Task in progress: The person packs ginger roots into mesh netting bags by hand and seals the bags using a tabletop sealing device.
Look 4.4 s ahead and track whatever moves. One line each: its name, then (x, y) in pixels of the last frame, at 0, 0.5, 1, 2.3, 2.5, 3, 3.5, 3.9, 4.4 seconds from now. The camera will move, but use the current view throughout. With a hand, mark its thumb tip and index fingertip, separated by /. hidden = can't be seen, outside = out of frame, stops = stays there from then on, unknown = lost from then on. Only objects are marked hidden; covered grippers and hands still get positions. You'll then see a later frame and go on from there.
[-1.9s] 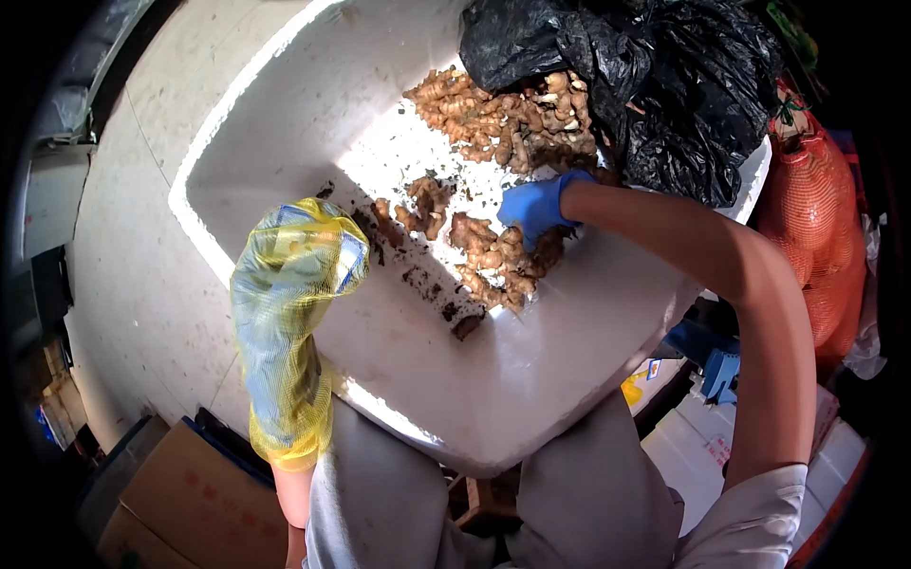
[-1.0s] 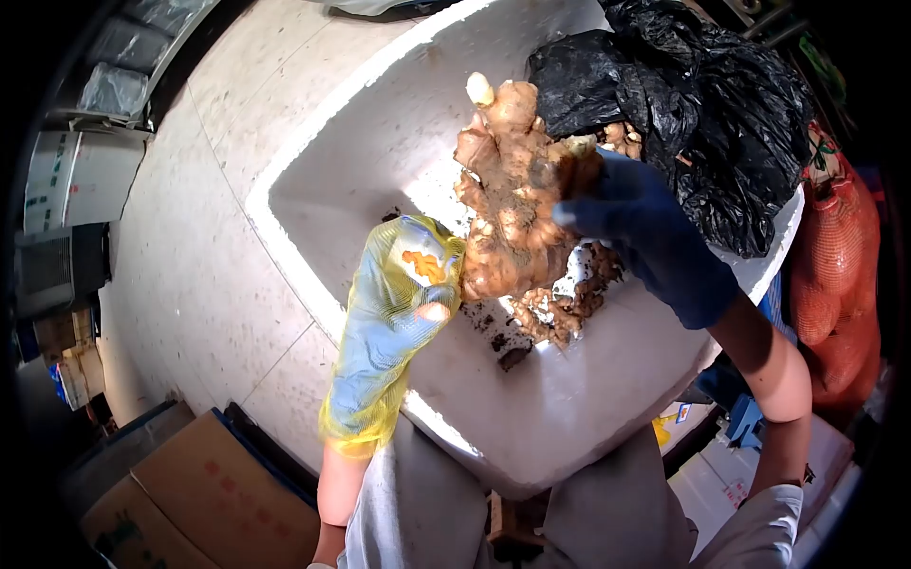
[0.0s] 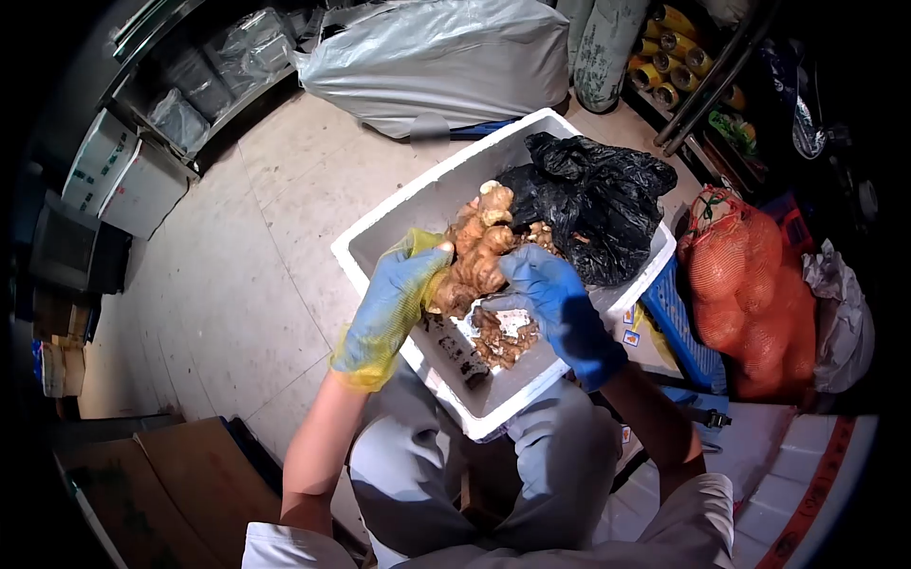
large knobby ginger root: (474, 249) (395, 285) (309, 290) (457, 360) (457, 359) (454, 352) (453, 371) (481, 397) (519, 479)
yellow mesh bag: (391, 306) (364, 383) (343, 349) (365, 377) (367, 374) (375, 374) (380, 375) (399, 395) (466, 424)
left hand: (453, 261)/(452, 251) (387, 288)/(426, 288) (360, 312)/(380, 296) (424, 350)/(435, 330) (429, 349)/(435, 334) (421, 321)/(442, 310) (436, 328)/(450, 330) (450, 343)/(485, 340) (523, 413)/(536, 381)
right hand: (514, 266)/(495, 270) (538, 268)/(521, 285) (477, 317)/(490, 308) (459, 296)/(446, 306) (459, 299)/(450, 306) (464, 289)/(452, 311) (456, 311)/(460, 314) (472, 363)/(454, 342) (457, 374)/(442, 374)

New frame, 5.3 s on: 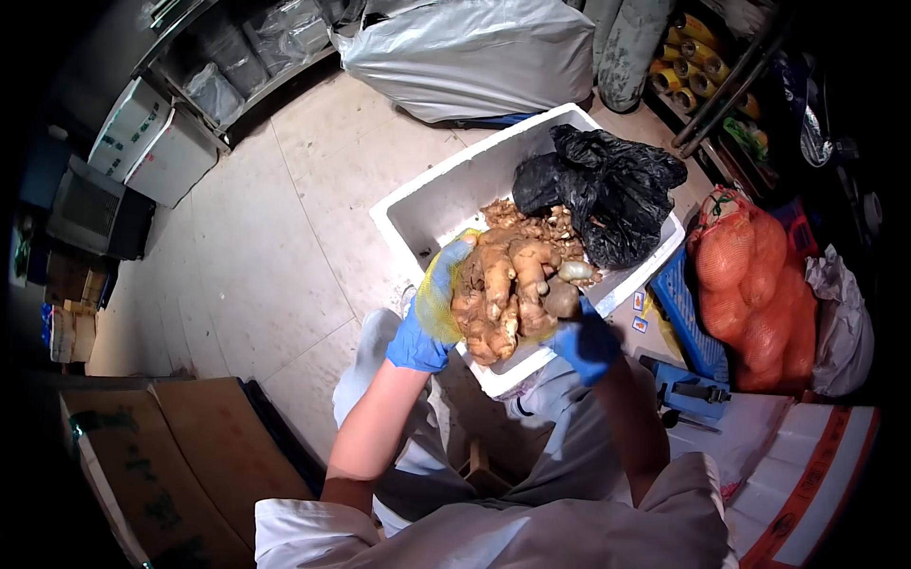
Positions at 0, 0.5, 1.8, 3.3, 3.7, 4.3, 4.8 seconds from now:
large knobby ginger root: (508, 292) (506, 244) (534, 311) (481, 241) (475, 223) (522, 236) (627, 268)
yellow mesh bag: (448, 296) (468, 288) (542, 303) (515, 248) (488, 224) (529, 220) (644, 233)
left hand: (463, 238)/(506, 231) (452, 214)/(470, 207) (519, 259)/(523, 262) (465, 221)/(481, 193) (468, 220)/(469, 182) (495, 241)/(515, 232) (527, 202)/(528, 181)
right hand: (545, 322)/(539, 282) (536, 318)/(523, 315) (640, 274)/(642, 267) (656, 243)/(658, 224) (527, 360)/(558, 272) (589, 183)/(593, 176) (696, 147)/(702, 139)

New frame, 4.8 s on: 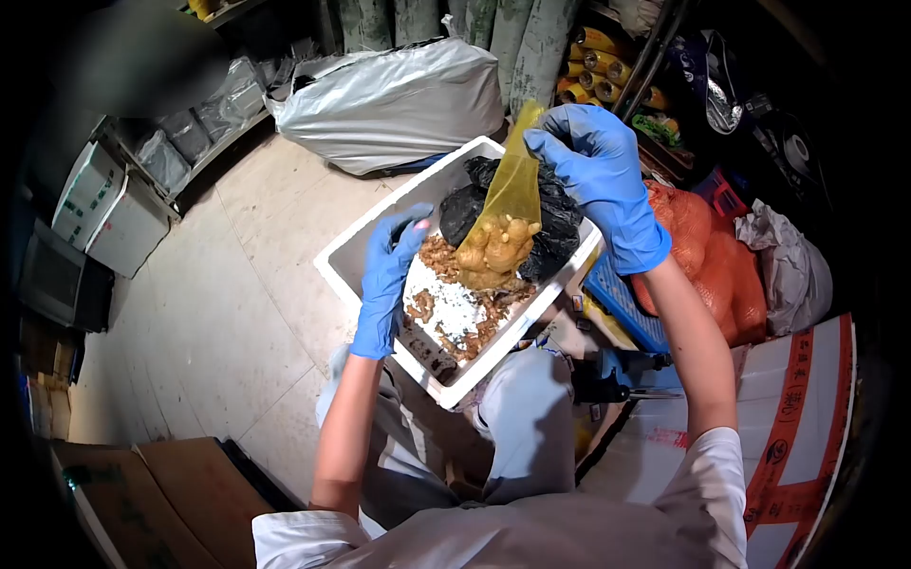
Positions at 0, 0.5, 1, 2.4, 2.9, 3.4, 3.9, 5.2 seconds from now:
large knobby ginger root: (495, 249) (587, 315) (612, 355) (631, 370) (590, 422) (625, 340) hidden (611, 453)
yellow mesh bag: (503, 220) (594, 287) (614, 316) (630, 367) (590, 419) (622, 346) (612, 369) (615, 447)
blue sealing device with lever: (615, 373) (615, 373) (615, 373) (659, 377) (674, 375) (662, 370) (617, 383) (650, 370)
left hand: (426, 223)/(428, 208) (620, 241)/(615, 220) (665, 234)/(656, 214) (633, 339)/(646, 328) (591, 401)/(602, 398) (619, 358)/(621, 357) (616, 357)/(620, 357) (676, 419)/(678, 416)
right hand: (527, 147)/(536, 140) (639, 285)/(637, 210) (581, 350)/(578, 299) (664, 403)/(663, 393) (686, 418)/(681, 411) (608, 390)/(609, 381) (493, 384)/(492, 384) (592, 462)/(594, 432)

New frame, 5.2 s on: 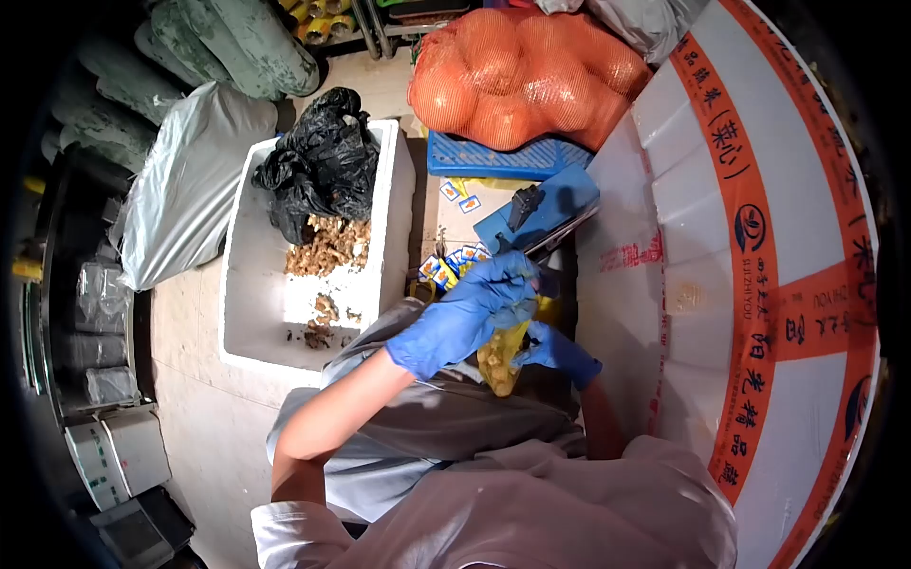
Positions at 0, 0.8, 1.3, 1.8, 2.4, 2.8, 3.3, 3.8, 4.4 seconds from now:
large knobby ginger root: (500, 361) (502, 383) (613, 293) hidden hidden hidden hidden hidden hidden
yellow mesh bag: (501, 350) (498, 346) (630, 236) hidden hidden hidden hidden hidden hidden
left hand: (527, 292)/(533, 283) (455, 53)/(515, 62) unknown
right hand: (511, 366)/(500, 328) (538, 379)/(502, 268) (630, 380)/(616, 245) unknown

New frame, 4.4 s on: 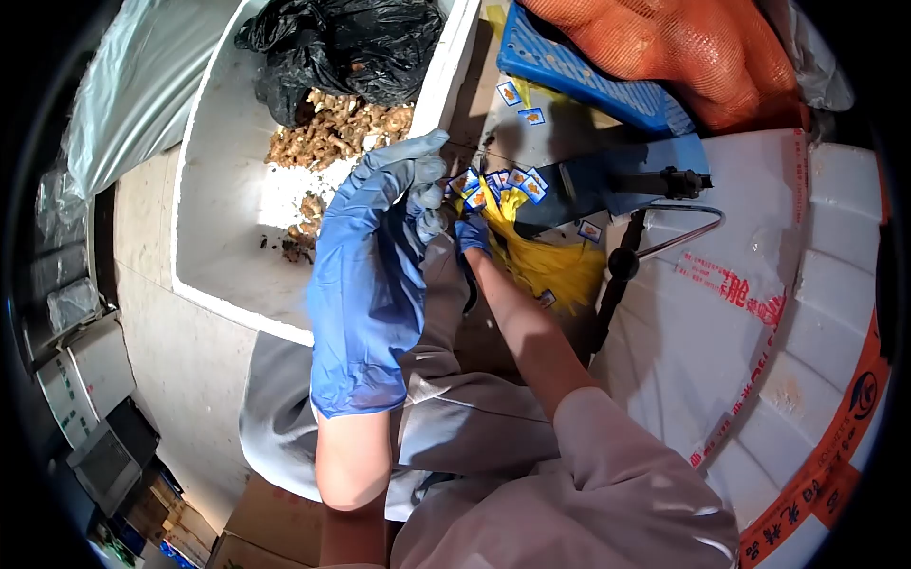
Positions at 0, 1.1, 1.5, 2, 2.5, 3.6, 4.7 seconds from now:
yellow mesh bag: (477, 216) (124, 262) (141, 292) (166, 264) (148, 286) (170, 247) (197, 268)
left hand: (385, 174)/(410, 146) (89, 276)/(109, 241) (130, 302)/(126, 284) (176, 293)/(172, 290) (132, 298)/(142, 281) (133, 298)/(133, 289) (180, 272)/(168, 267)
right hand: (451, 208)/(463, 216) (113, 337)/(98, 210) (134, 302)/(168, 268) (155, 221)/(156, 240) (134, 259)/(134, 262) (196, 145)/(193, 157) (190, 245)/(172, 251)

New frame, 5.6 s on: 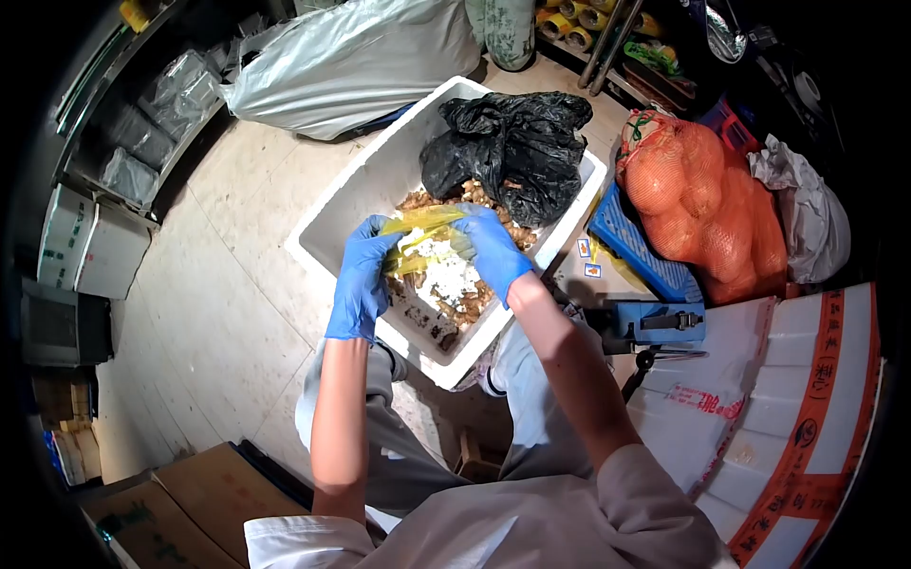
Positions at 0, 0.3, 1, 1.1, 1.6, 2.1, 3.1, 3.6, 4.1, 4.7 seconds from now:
yellow mesh bag: (424, 235) (418, 245) (413, 247) (421, 241) (430, 231) (452, 239) (355, 269) (353, 268) (305, 300) (316, 273)
left hand: (405, 225)/(407, 229) (384, 236)/(386, 232) (387, 238)/(399, 229) (393, 231)/(406, 221) (395, 228)/(400, 216) (427, 249)/(451, 240) (348, 210)/(353, 201) (375, 209)/(371, 202) (314, 218)/(321, 215) (317, 215)/(323, 213)
right hand: (453, 221)/(442, 217) (437, 228)/(423, 222) (434, 250)/(428, 233) (441, 245)/(434, 228) (455, 214)/(440, 199) (474, 203)/(458, 191) (405, 365)/(388, 380) (366, 335)/(372, 310) (400, 267)/(417, 264) (459, 225)/(466, 219)

